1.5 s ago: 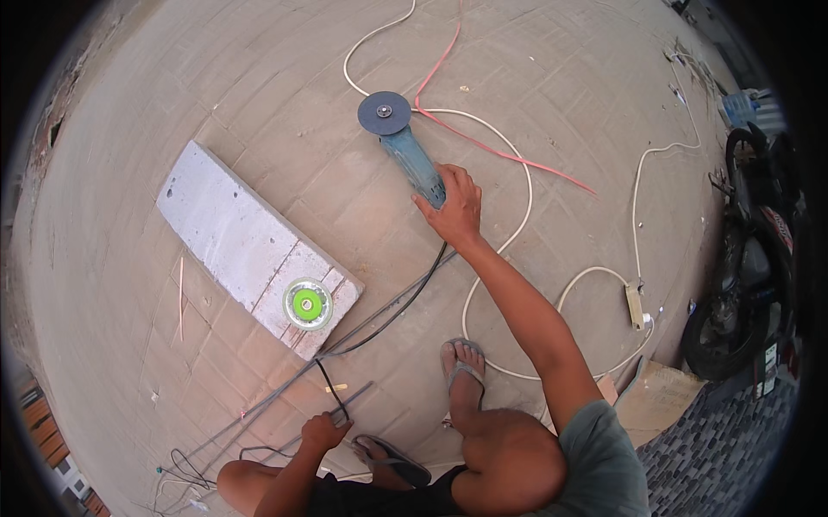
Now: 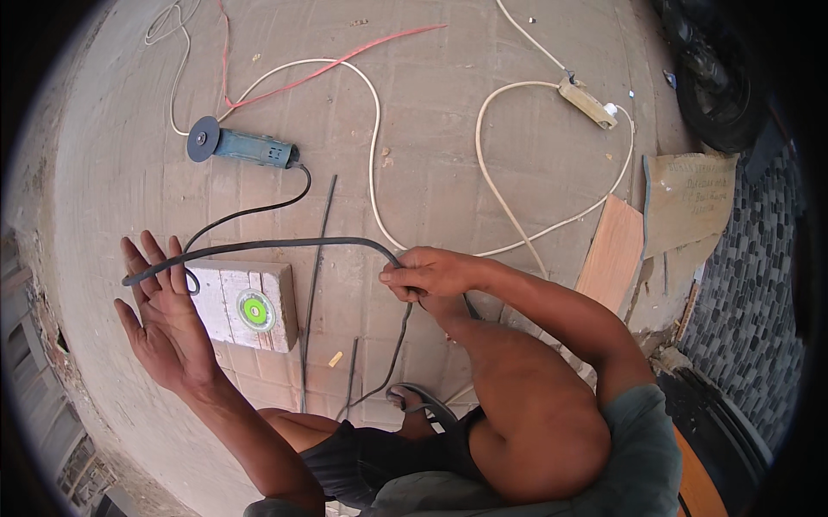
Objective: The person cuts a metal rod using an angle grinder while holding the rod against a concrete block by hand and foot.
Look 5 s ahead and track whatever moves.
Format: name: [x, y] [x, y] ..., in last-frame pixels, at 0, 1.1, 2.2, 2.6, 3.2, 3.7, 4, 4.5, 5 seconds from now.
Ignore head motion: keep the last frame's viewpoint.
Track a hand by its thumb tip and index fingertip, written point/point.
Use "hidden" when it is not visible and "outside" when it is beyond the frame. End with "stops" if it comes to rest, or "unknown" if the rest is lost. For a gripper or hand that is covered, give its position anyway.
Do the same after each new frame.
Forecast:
black power cord with blue plug: [304, 242] [367, 280] [569, 247] [579, 145] [512, 128] [544, 106] [542, 115] [534, 113] [515, 118]
left hand: [115, 301]/[126, 244] [188, 309]/[210, 348] [354, 325]/[351, 344] [271, 240]/[284, 227] [446, 198]/[435, 182] [488, 114]/[479, 86] [470, 121]/[478, 105] [469, 132]/[473, 110] [473, 172]/[472, 144]
right hand: [379, 277]/[410, 297] [431, 246]/[428, 238] [541, 148]/[560, 130] [459, 177]/[446, 219] [622, 95]/[622, 98] [584, 125]/[588, 124] [605, 128]/[607, 130] [594, 121]/[598, 122] [592, 119]/[595, 120]

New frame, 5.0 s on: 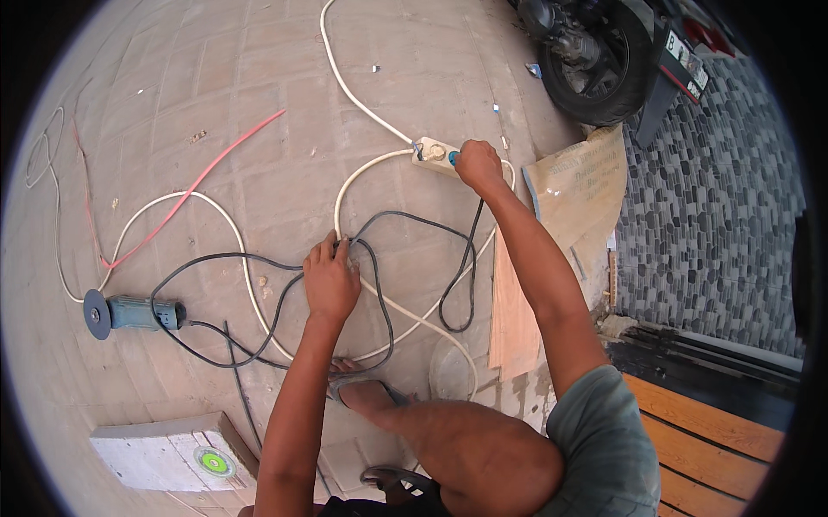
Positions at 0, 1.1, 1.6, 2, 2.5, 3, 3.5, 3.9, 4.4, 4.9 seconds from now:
teal angle grinder: [135, 313] [135, 313] [135, 313] [135, 313] [135, 313] [135, 313] [135, 313] [126, 307] [145, 256] [181, 198]
black power cord with blue plug: [375, 216] [179, 307] stops
long metal rod: [243, 404] [243, 404] [243, 404] [243, 404] [277, 507] [212, 472] [198, 419] [186, 459] [171, 453] [178, 471]
left hand: [352, 267]/[343, 238] [352, 471]/[330, 447] [363, 503]/[333, 487] [335, 497]/[310, 485] outside outside outside outside [213, 513]/outside [206, 506]/outside
right hand: [461, 159]/[465, 156] [216, 294]/[202, 266] [188, 175]/[182, 161] [255, 394]/[244, 398] [263, 455]/[249, 441] [154, 377]/[142, 346] [205, 229]/[223, 213] [169, 318]/[148, 301] [168, 270]/[164, 233] [200, 206]/[196, 166]

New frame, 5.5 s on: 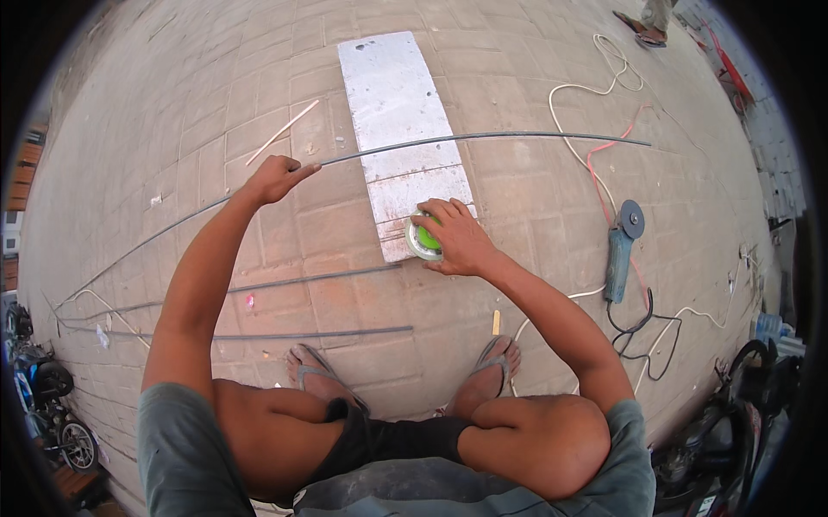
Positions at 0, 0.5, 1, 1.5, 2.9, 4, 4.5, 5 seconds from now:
long metal rod: [362, 154] [364, 151] [372, 141] [360, 108] [377, 138] [332, 204] [329, 185] [340, 188]
white concrete block: [405, 142] [405, 142] [404, 139] [464, 117] [427, 215] stops
green and silver cutting disc: [428, 235] [448, 313] stops
left hand: [317, 167]/[284, 187] [318, 167]/[284, 186] [312, 160]/[283, 180] [308, 123]/[279, 147] [295, 156]/[274, 171] [216, 232]/[197, 243] [210, 236]/[194, 253] [223, 230]/[205, 246]
right hand: [426, 266]/[418, 215] [454, 243]/[464, 218] [385, 272]/[381, 260] [526, 215]/[536, 215] [354, 308]/[309, 289] [362, 209]/[363, 202] [357, 174]/[374, 167] [372, 175]/[380, 169]

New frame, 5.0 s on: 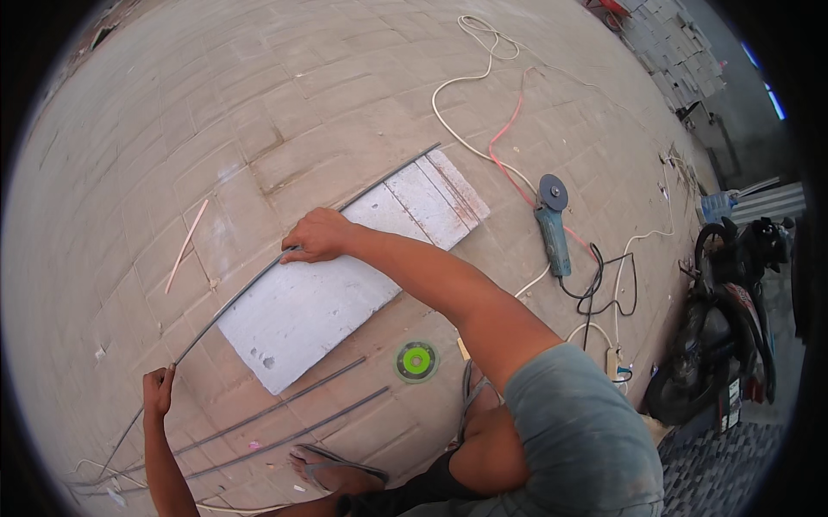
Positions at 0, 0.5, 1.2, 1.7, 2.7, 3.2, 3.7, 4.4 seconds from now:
long metal rod: [259, 277] [206, 320] [202, 333] [202, 333] [201, 332] [204, 280] [192, 242] [222, 255]
white concrete block: [352, 271] [352, 271] [352, 271] [352, 271] [352, 271] [347, 268] [325, 224] [312, 220]
left hand: [171, 365]/[162, 387] [175, 358]/[170, 379] [177, 365]/[177, 380] [177, 365]/[176, 380] [175, 366]/[173, 381] [156, 346]/[151, 364] [144, 310]/[141, 336] [160, 323]/[154, 348]
right hand: [284, 263]/[289, 250] [288, 252]/[287, 244] [286, 253]/[290, 244] [287, 253]/[292, 243] [287, 253]/[293, 243] [346, 368]/[318, 360] [237, 316]/[205, 295] [397, 229]/[430, 199]

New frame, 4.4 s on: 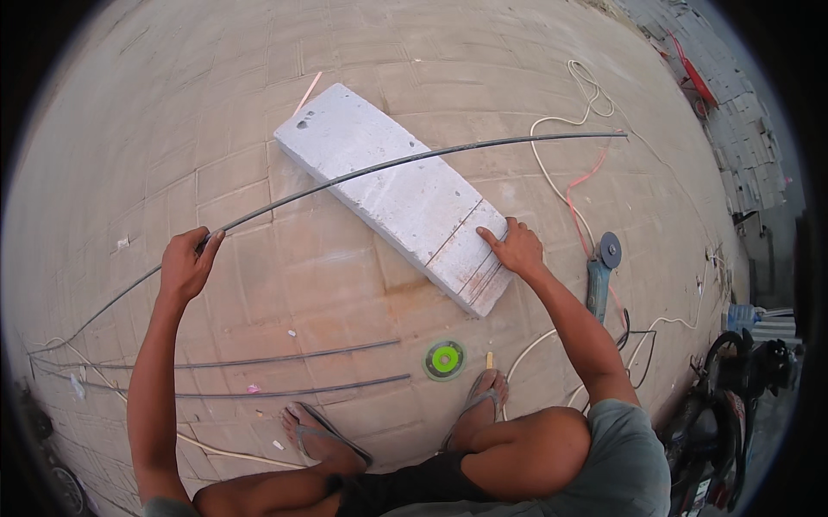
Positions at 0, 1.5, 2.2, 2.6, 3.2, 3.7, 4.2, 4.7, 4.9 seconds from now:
teal angle grinder: [599, 278] [599, 278] [599, 278] [599, 278] [599, 278] [599, 278] [599, 270] [572, 306] [562, 297]
long metal rod: [310, 191] [325, 201] [394, 193] [408, 193] [429, 200] [435, 201] [432, 200] [439, 200] [441, 199]
white concrete block: [395, 196] [354, 174] [354, 164] [365, 165] [370, 172] stops
left hand: [220, 230]/[200, 252] [253, 231]/[228, 254] [312, 222]/[282, 241] [368, 206]/[335, 225] [425, 204]/[410, 206] [428, 205]/[421, 199] stops
right hand: [476, 234]/[511, 219] [398, 222]/[425, 209] [334, 305]/[329, 288] [361, 286]/[363, 272] [469, 257]/[473, 246] [567, 264]/[572, 259] [586, 275]/[609, 273] [565, 299]/[563, 299] [557, 294]/[554, 289]

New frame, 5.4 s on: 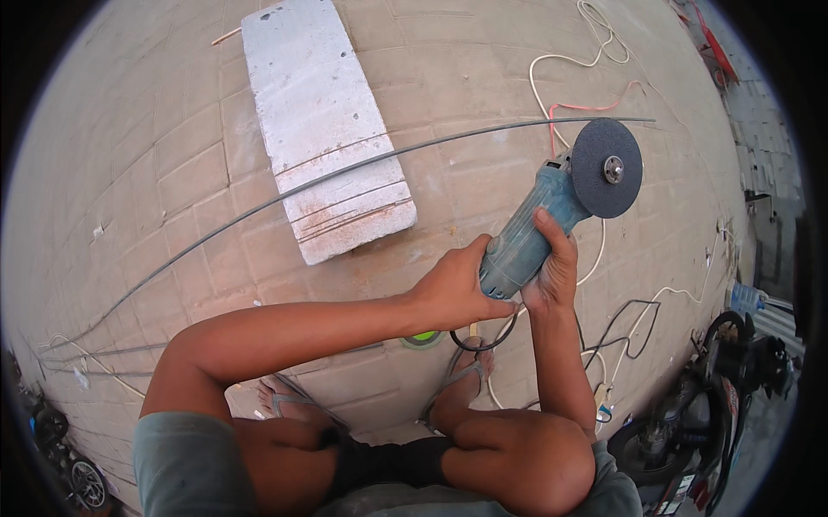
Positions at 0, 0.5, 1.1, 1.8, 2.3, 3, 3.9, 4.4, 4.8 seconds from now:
teal angle grinder: [543, 222] [650, 281] [530, 224] [516, 225] [514, 221] [493, 206] [475, 198] stops
black power cord with blue plug: [608, 330] [487, 346] [435, 412] [437, 449] stops
long metal rod: [336, 173] [336, 173] [336, 173] [336, 173] [336, 173] [308, 186] [315, 177] stops
left hand: [515, 316]/[492, 259] [489, 384]/[507, 366] [470, 291]/[458, 241] [473, 264]/[473, 256] [451, 301]/[441, 276] [261, 206]/[257, 181] [268, 197]/[263, 198] stops
right hand: [534, 213]/[534, 203] [686, 261]/[668, 232] [540, 185]/[538, 183] [522, 186]/[510, 186] [520, 191]/[512, 191] [478, 212]/[486, 202] [454, 205]/[471, 195] stops

